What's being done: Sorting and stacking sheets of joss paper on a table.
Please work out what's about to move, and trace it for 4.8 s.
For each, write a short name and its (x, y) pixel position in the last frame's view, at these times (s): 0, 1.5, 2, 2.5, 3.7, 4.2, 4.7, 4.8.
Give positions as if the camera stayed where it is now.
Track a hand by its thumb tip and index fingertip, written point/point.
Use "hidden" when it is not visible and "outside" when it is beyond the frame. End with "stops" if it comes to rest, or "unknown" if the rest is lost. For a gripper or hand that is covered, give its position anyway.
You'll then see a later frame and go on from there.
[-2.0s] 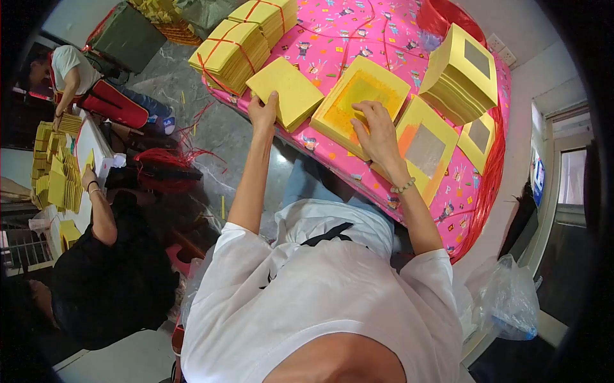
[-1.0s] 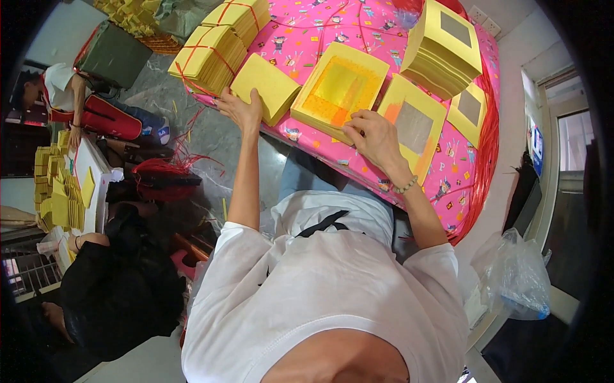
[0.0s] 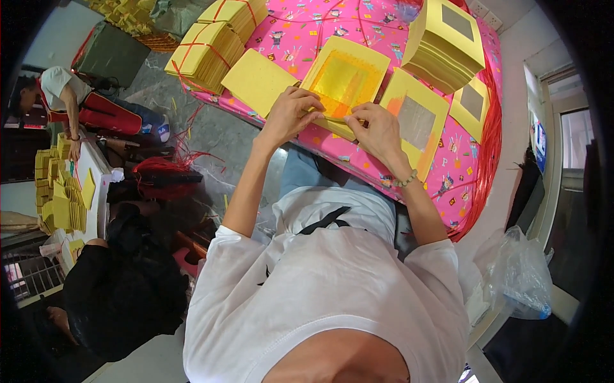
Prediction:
yellow joss paper sheets with gold foil: (345, 79) (357, 87) (358, 95) (362, 97) (356, 105) (355, 107) (344, 113) (339, 112)
left hand: (321, 116)/(319, 109) (333, 96)/(318, 67) (343, 83)/(348, 82) (351, 91)/(350, 84) (350, 93)/(349, 87) (347, 97)/(344, 85) (332, 106)/(328, 84) (328, 105)/(322, 81)
right hand: (350, 120)/(355, 121) (354, 111)/(360, 85) (368, 92)/(368, 80) (364, 94)/(372, 80) (368, 91)/(366, 84) (369, 94)/(364, 87) (367, 100)/(360, 97) (361, 108)/(355, 106)

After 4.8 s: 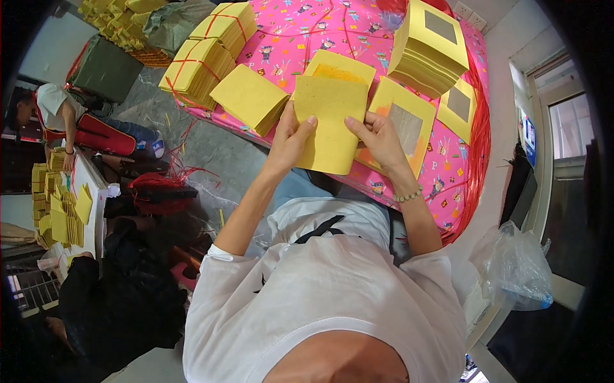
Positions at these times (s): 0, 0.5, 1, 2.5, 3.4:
yellow joss paper sheets with gold foil: (328, 124) (326, 125) (305, 112) (241, 88) (250, 98)
left hand: (317, 117)/(311, 94) (312, 118)/(309, 102) (292, 111)/(288, 103) (238, 89)/(232, 86) (251, 100)/(239, 96)
right hand: (349, 118)/(343, 117) (340, 132)/(334, 128) (333, 146)/(332, 145) (272, 79)/(275, 75) (278, 89)/(281, 81)

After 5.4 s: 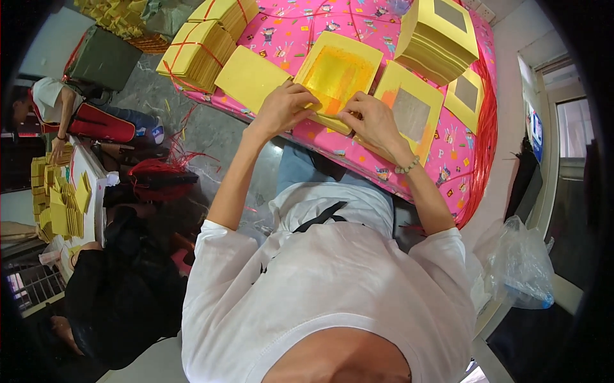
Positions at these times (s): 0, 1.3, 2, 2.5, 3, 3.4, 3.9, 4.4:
yellow joss paper sheets with gold foil: (337, 77) (341, 77) (327, 71) (340, 80) (349, 81) (352, 83) stops
left hand: (311, 114)/(314, 104) (316, 91)/(325, 82) (312, 86)/(318, 73) (318, 90)/(319, 73) (333, 72)/(332, 58) (331, 64)/(338, 65) (333, 65)/(340, 68) (334, 66)/(341, 72)
right hand: (344, 116)/(349, 115) (342, 106)/(349, 88) (336, 106)/(362, 51) (339, 104)/(352, 70) (354, 88)/(356, 72) (365, 80)/(359, 76) stops

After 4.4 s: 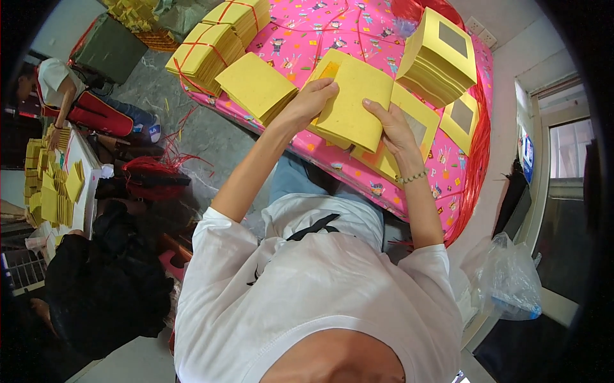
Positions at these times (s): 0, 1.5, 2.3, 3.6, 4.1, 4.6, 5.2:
yellow joss paper sheets with gold foil: (355, 102) (363, 130) (328, 123) (251, 79) (256, 87) stops
left hand: (339, 83)/(344, 89) (345, 119)/(345, 101) (311, 114)/(311, 97) (242, 79)/(234, 75) (249, 88)/(241, 85) (250, 90)/(224, 78) (281, 84)/(274, 64)
right hand: (366, 101)/(361, 94) (393, 109)/(386, 103) (347, 127)/(341, 128) (285, 75)/(290, 69) (288, 83)/(293, 77) (287, 86)/(293, 77) (310, 81)/(313, 72)

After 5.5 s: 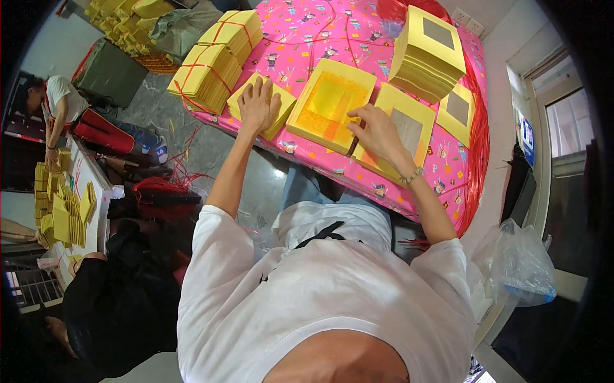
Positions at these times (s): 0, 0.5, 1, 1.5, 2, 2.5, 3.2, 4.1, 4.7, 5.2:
yellow joss paper sheets with gold foil: (332, 102) (332, 102) (332, 102) (332, 102) (332, 102) (332, 102) (337, 101) (337, 100) (338, 98) (347, 84)
left hand: (278, 96)/(268, 79) (269, 94)/(262, 76) (365, 169)/(373, 137) (363, 174)/(376, 148) (357, 166)/(375, 145) (349, 161)/(363, 140) (318, 141)/(325, 129) (316, 134)/(322, 130) (323, 138)/(330, 124) (313, 106)/(319, 97)
right hand: (351, 127)/(353, 117) (395, 162)/(402, 141) (392, 187)/(405, 152) (391, 192)/(401, 154) (390, 185)/(403, 151) (391, 180)/(407, 148) (343, 149)/(350, 139) (346, 138)/(351, 138) (345, 135)/(351, 135) (354, 115)/(380, 88)

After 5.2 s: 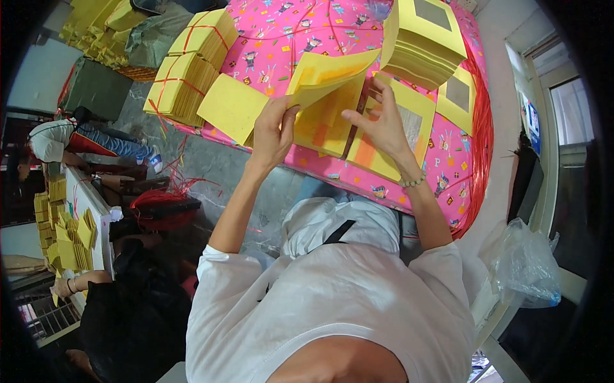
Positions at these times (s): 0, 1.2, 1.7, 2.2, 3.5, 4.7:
yellow joss paper sheets with gold foil: (332, 80) (339, 105) (340, 106) (349, 106) (337, 112) (319, 111)
left hand: (296, 111)/(302, 100) (324, 88)/(331, 90) (328, 90)/(334, 92) (336, 101)/(335, 86) (328, 102)/(325, 86) (305, 100)/(303, 90)
right hand: (343, 116)/(370, 80) (351, 108)/(345, 101) (354, 108)/(346, 100) (354, 114)/(354, 93) (357, 100)/(347, 99) (334, 120)/(333, 125)

